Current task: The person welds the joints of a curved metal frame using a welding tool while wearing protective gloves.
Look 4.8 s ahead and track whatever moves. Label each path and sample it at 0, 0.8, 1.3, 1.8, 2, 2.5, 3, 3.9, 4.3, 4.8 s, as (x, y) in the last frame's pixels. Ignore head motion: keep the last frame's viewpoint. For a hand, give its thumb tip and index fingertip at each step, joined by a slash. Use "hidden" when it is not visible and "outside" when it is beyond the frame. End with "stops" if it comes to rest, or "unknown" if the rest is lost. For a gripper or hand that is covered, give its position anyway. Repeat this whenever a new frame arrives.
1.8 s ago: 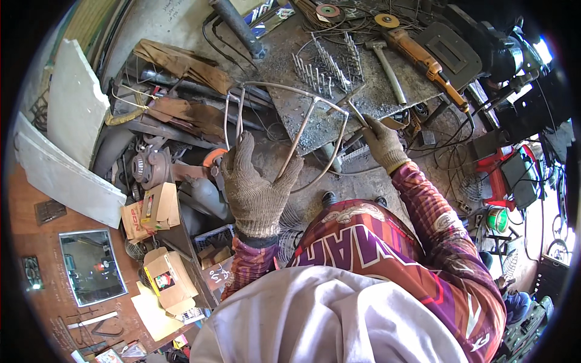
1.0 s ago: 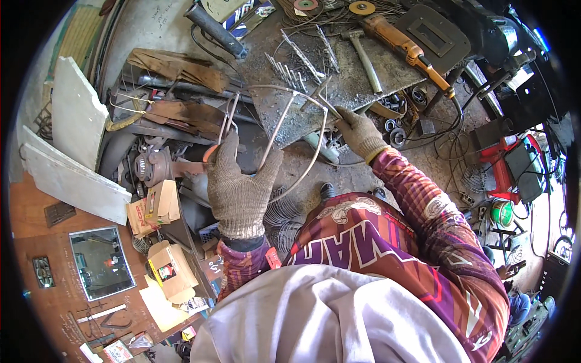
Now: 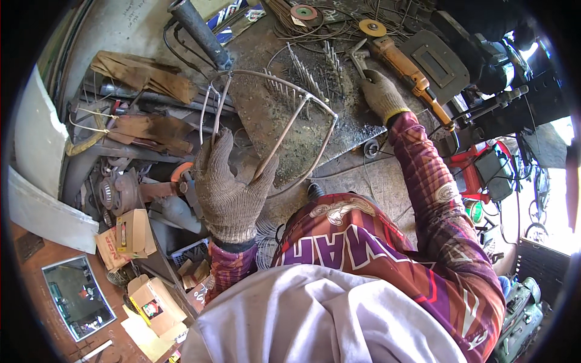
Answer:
curved metal rod frame: (271, 127) (306, 114) (331, 100) (329, 101) (330, 106) (332, 112) (335, 112) (329, 126) (331, 136) (290, 151)
thin metal chipping hammer: (360, 65) (357, 87) stops
welding electrode holder with rod: (497, 100) (497, 100) (497, 100) (497, 100) (497, 100) (497, 100) (498, 101) (499, 103) (502, 110) (510, 190)
left hand: (265, 161)/(228, 134) (301, 149)/(273, 112) (332, 136)/(306, 101) (327, 136)/(305, 97) (326, 136)/(302, 100) (331, 136)/(298, 97) (327, 131)/(301, 94) (319, 142)/(294, 110) (326, 152)/(299, 121) (293, 168)/(258, 138)
right hand: (362, 76)/(364, 72) (365, 103)/(356, 103) (385, 97)/(375, 96) (384, 102)/(375, 98) (385, 99)/(372, 98) (445, 90)/(434, 85) (494, 111)/(491, 105) (497, 109)/(491, 99) (507, 113)/(508, 109) (498, 186)/(497, 182)

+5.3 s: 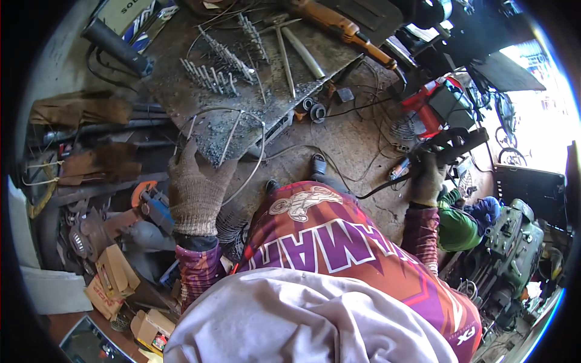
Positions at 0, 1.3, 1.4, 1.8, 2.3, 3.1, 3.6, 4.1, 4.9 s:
welding electrode holder with rod: (449, 147) (369, 149) (368, 149) (365, 147) (363, 148) (369, 147) (359, 118) (361, 104) (357, 103)
left hand: (233, 165)/(193, 143) (224, 172)/(185, 141) (223, 174)/(185, 143) (226, 170)/(186, 139) (224, 171)/(188, 141) (225, 169)/(184, 139) (227, 168)/(184, 141) (225, 172)/(185, 142) (225, 167)/(181, 140)
right hand: (430, 151)/(433, 146) (346, 173)/(348, 164) (345, 174)/(349, 165) (344, 173)/(348, 164) (343, 173)/(346, 158) (348, 172)/(353, 155) (351, 154)/(352, 126) (359, 144)/(369, 122) (365, 145)/(373, 122)

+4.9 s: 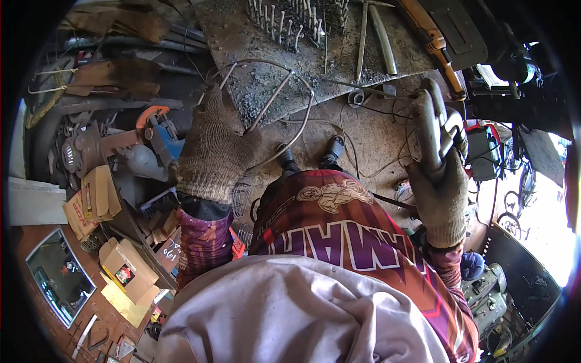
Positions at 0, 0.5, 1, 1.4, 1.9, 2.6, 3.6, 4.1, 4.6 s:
welding electrode holder with rod: (434, 127) (433, 118) (432, 113) (437, 116) (451, 122) hidden (420, 154) (418, 152) (421, 132)
left hand: (257, 125)/(216, 79) (260, 129)/(219, 79) (257, 126)/(214, 81) (251, 126)/(210, 81) (260, 130)/(217, 85) (259, 134)/(216, 84) (251, 136)/(219, 90) (257, 133)/(211, 89) (247, 135)/(213, 91)
right hand: (413, 165)/(429, 146) (421, 161)/(436, 142) (421, 161)/(433, 140) (424, 153)/(439, 128) (423, 157)/(432, 137) (422, 160)/(428, 142) (389, 171)/(398, 150) (387, 169)/(395, 149) (394, 162)/(396, 147)

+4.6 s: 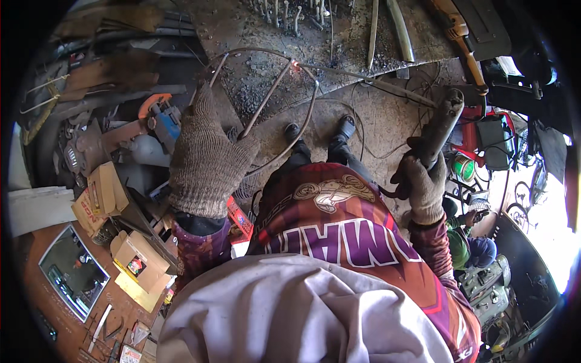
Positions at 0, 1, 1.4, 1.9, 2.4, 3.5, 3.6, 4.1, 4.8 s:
welding electrode holder with rod: (438, 129) (441, 154) (435, 152) (433, 152) (430, 157) (431, 157) stops
right hand: (407, 161)/(410, 142) (404, 172)/(413, 151) (401, 171)/(410, 148) (398, 170)/(409, 146) (404, 164)/(411, 145) (394, 171)/(408, 150) stops

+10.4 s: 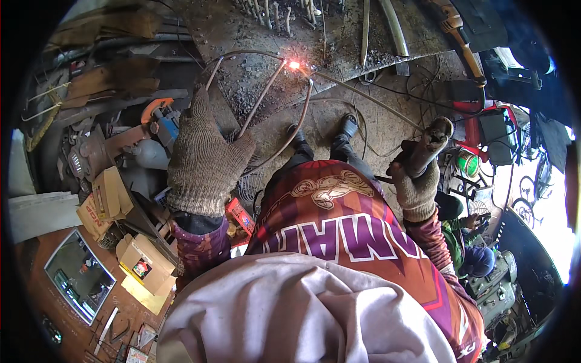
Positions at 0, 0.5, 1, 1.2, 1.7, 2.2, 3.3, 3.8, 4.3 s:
welding electrode holder with rod: (428, 145) (434, 147) (431, 146) (429, 145) (427, 144) (439, 145) (452, 150) (449, 148) (448, 147)
left hand: (240, 133)/(202, 89) (239, 130)/(208, 85) (240, 135)/(201, 90) (241, 135)/(203, 88) (244, 134)/(204, 86) (238, 133)/(206, 86) (256, 129)/(208, 102) (254, 129)/(204, 104) (253, 131)/(203, 101)
right hand: (395, 166)/(404, 143) (396, 164)/(407, 143) (396, 165)/(404, 145) (393, 165)/(402, 146) (393, 165)/(401, 146) (400, 164)/(409, 144) (417, 160)/(427, 143) stops

